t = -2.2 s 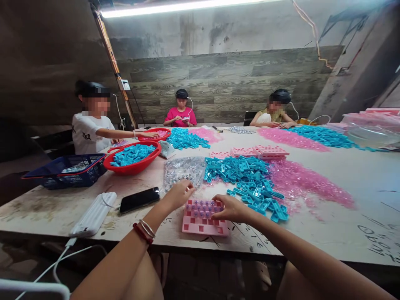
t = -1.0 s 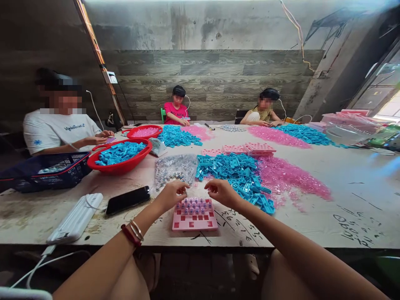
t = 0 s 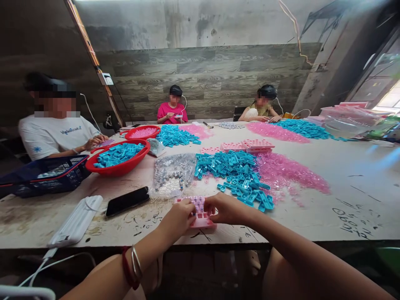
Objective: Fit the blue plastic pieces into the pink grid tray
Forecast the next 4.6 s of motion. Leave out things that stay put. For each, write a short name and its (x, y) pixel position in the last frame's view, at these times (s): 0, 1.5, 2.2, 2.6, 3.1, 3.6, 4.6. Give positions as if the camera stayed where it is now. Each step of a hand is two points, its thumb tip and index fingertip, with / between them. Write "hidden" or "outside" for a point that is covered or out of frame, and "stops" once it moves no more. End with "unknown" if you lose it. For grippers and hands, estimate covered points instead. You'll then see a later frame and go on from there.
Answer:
pink grid tray: (199, 214) (193, 215) (193, 217) (195, 217) (195, 216) (193, 217) (215, 229)
left hand: (193, 216)/(196, 218) (192, 216)/(191, 216) (193, 216)/(194, 218) (191, 217)/(192, 220) (191, 217)/(192, 220) (192, 218)/(191, 222) (202, 243)/(215, 201)
right hand: (214, 217)/(205, 216) (197, 216)/(191, 215) (197, 215)/(194, 222) (196, 215)/(195, 224) (198, 215)/(197, 223) (197, 217)/(197, 225) (213, 235)/(199, 210)

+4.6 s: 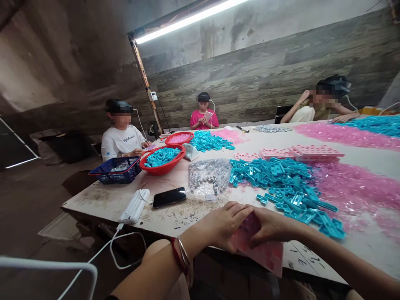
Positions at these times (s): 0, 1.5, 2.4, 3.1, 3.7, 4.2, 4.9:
pink grid tray: (255, 242) (239, 230) (233, 223) (233, 223) (233, 221) stops
left hand: (241, 252)/(256, 210) (238, 242)/(238, 211) (219, 197)/(222, 195) (198, 173)/(200, 173) (233, 220)/(238, 219) (234, 222)/(238, 226) (237, 223)/(234, 224)
right hand: (253, 246)/(236, 217) (238, 239)/(230, 216) (237, 198)/(231, 199) (259, 221)/(253, 221) (247, 218)/(241, 214) (248, 218)/(246, 217) (247, 219)/(247, 220)

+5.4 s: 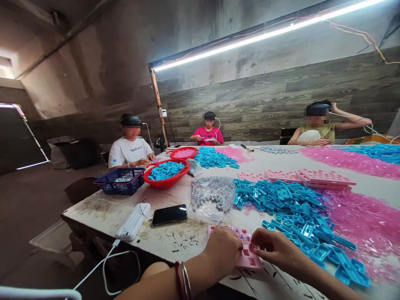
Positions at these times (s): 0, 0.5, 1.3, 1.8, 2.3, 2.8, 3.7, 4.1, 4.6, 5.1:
left hand: (241, 252)/(239, 253) (240, 251)/(238, 252) (188, 184)/(170, 173) (233, 263)/(241, 233) (230, 253)/(239, 229) (233, 247)/(236, 239) (244, 264)/(239, 252) (246, 264)/(240, 251) (243, 258)/(241, 250) (243, 255)/(242, 250)
right hand: (254, 250)/(254, 251) (254, 250)/(254, 251) (258, 247)/(254, 246) (252, 250)/(244, 244) (251, 248)/(244, 242) (245, 250)/(240, 246) (253, 237)/(250, 234) (251, 241)/(247, 239) stops

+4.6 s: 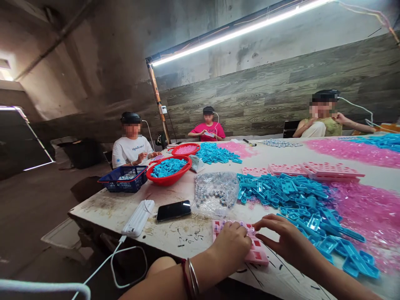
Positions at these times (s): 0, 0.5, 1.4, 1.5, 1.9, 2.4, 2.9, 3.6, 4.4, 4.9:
left hand: (248, 251)/(246, 244) (248, 249)/(247, 243) (248, 254)/(245, 249) (247, 253)/(245, 248) (236, 241)/(239, 238) (243, 242)/(241, 238) (245, 242)/(245, 237) (244, 244)/(245, 237) (240, 240)/(244, 240) (240, 239)/(242, 239)
right hand: (257, 234)/(254, 231) (257, 234)/(254, 232) (257, 234)/(253, 231) (258, 234)/(254, 232) (253, 242)/(248, 236) (248, 245)/(242, 242) (248, 245)/(241, 243) (246, 245)/(242, 251) stops

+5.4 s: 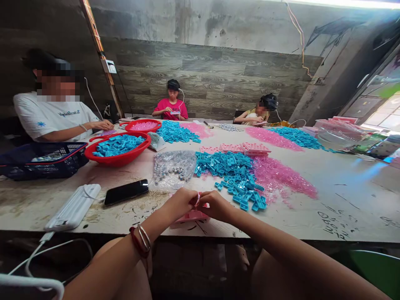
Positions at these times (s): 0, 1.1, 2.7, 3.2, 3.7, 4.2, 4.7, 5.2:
left hand: (191, 204)/(195, 208) (172, 177)/(176, 178) (201, 209)/(206, 205) (203, 213)/(199, 212) (200, 208)/(202, 209) (198, 207)/(200, 209) unknown
right hand: (197, 208)/(196, 213) (224, 183)/(221, 183) (212, 191)/(207, 197) (211, 192)/(201, 191) (218, 194)/(210, 188) (219, 196)/(211, 191) (216, 199)/(209, 192) (215, 203)/(207, 197)

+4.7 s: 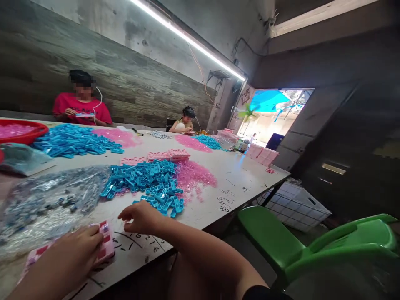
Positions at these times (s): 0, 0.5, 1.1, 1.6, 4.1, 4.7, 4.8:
pink grid tray: (79, 254) (76, 254) (79, 260) (77, 261) (89, 248) (77, 249) (77, 250)
right hand: (126, 226)/(117, 220) (125, 231)/(115, 227) (101, 241)/(90, 239) (100, 248)/(84, 252) (221, 211)/(219, 206) (101, 248)/(90, 249) (99, 248)/(91, 249)

